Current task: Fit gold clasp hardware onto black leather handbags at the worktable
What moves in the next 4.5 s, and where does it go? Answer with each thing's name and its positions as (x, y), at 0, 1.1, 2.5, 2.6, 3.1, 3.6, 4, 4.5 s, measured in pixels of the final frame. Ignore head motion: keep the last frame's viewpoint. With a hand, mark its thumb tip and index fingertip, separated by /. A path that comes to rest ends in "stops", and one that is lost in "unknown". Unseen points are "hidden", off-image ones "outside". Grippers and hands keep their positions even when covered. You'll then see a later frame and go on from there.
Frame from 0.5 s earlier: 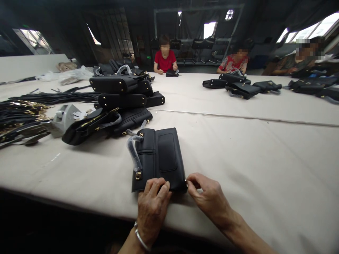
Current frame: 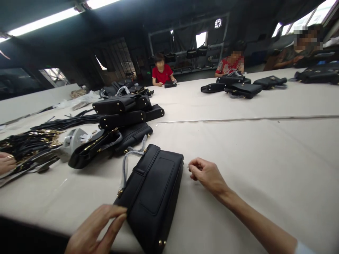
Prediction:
right hand: (191, 166)/(190, 170) (182, 162)/(177, 162) (185, 158)/(184, 161) (189, 157)/(187, 159) (185, 165)/(182, 168) (182, 164)/(180, 169) stops

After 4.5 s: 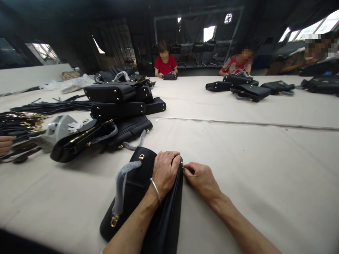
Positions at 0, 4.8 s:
black handbag with wrapped handle: (144, 200) (113, 116)
right hand: (186, 168)/(182, 173) (87, 104)/(70, 77)

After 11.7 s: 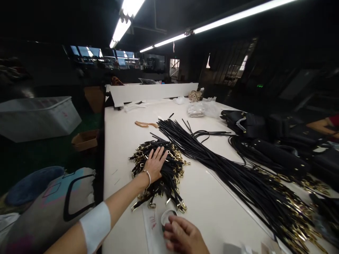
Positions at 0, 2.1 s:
bunch of short black straps with gold clasps: (158, 173) (167, 213)
left hand: (160, 175)/(166, 154) (160, 196)/(160, 197)
right hand: (173, 213)/(167, 212) (182, 208)/(179, 204)

